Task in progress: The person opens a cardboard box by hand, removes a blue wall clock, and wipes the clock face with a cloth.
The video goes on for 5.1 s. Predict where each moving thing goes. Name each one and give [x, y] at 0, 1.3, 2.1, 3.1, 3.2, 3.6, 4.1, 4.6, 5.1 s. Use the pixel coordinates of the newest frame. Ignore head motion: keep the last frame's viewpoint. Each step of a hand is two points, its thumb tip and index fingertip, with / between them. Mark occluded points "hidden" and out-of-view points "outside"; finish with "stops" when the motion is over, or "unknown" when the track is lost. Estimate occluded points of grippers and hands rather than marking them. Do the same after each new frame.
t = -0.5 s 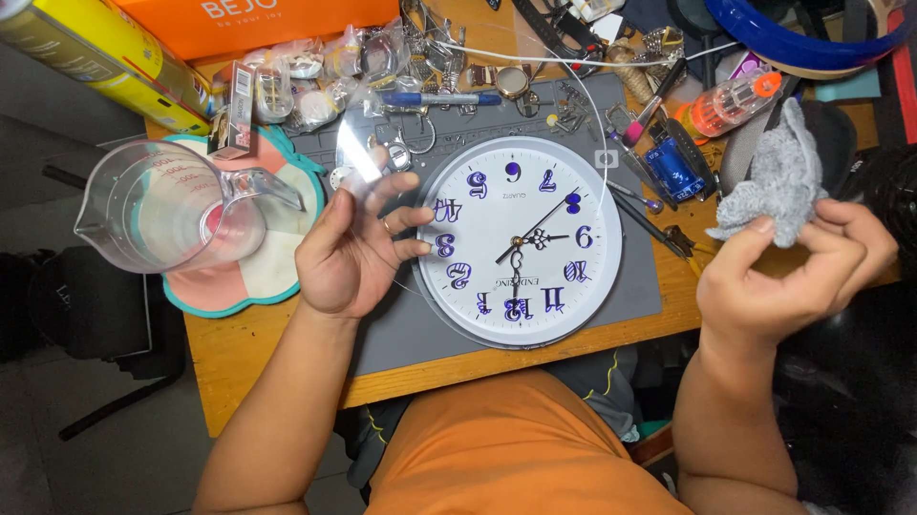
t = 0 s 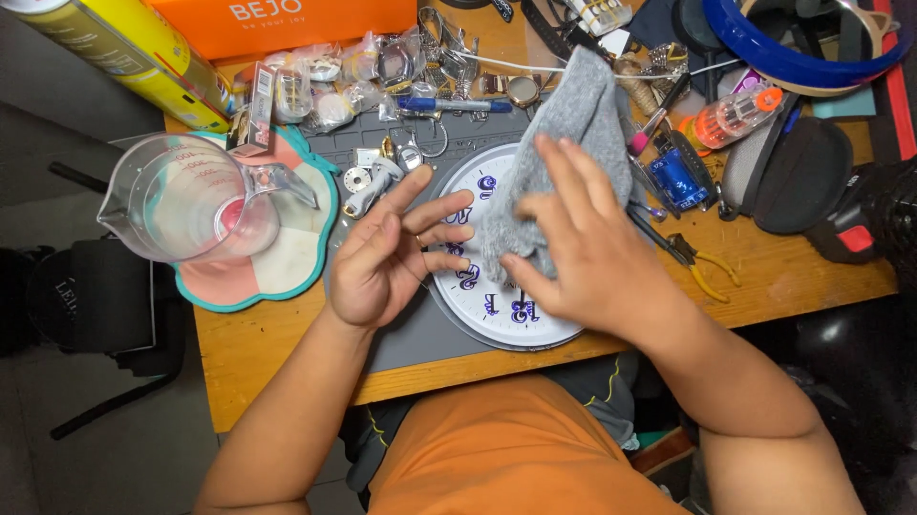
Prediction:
clear round glass clock cover: [490, 172] [455, 160] [524, 96] [509, 64] [503, 53] [552, 34] [553, 47] [576, 58] [579, 50]
grey microfiber cloth: [566, 157] [419, 154] [606, 26] [661, 85] [652, 79] [712, 72] [697, 82] [766, 46] [778, 25]
left hand: [397, 220]/[429, 175] [336, 232]/[364, 171] [391, 92]/[441, 43] [332, 94]/[371, 51] [317, 105]/[350, 50] [360, 62]/outside [387, 36]/[413, 62] [419, 77]/[441, 93] [417, 97]/[440, 99]
right hand: [506, 262]/[528, 210] [416, 318]/[365, 246] [545, 62]/outside [703, 35]/outside [704, 35]/outside [756, 31]/outside [738, 58]/[783, 9] [813, 21]/outside [830, 27]/outside

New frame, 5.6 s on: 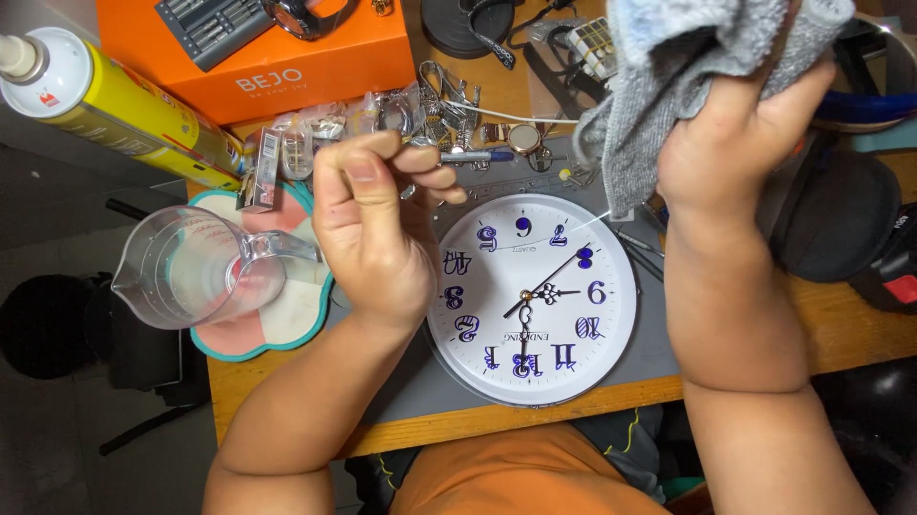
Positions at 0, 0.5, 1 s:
clear round glass clock cover: [527, 100] [511, 99] [505, 105]
grey microfiber cloth: [695, 64] [679, 76] [638, 117]
left hand: [356, 157]/[387, 148] [317, 129]/[360, 101] [317, 114]/[359, 129]
right hand: [757, 31]/[783, 12] [759, 31]/[785, 21] [636, 99]/[721, 48]

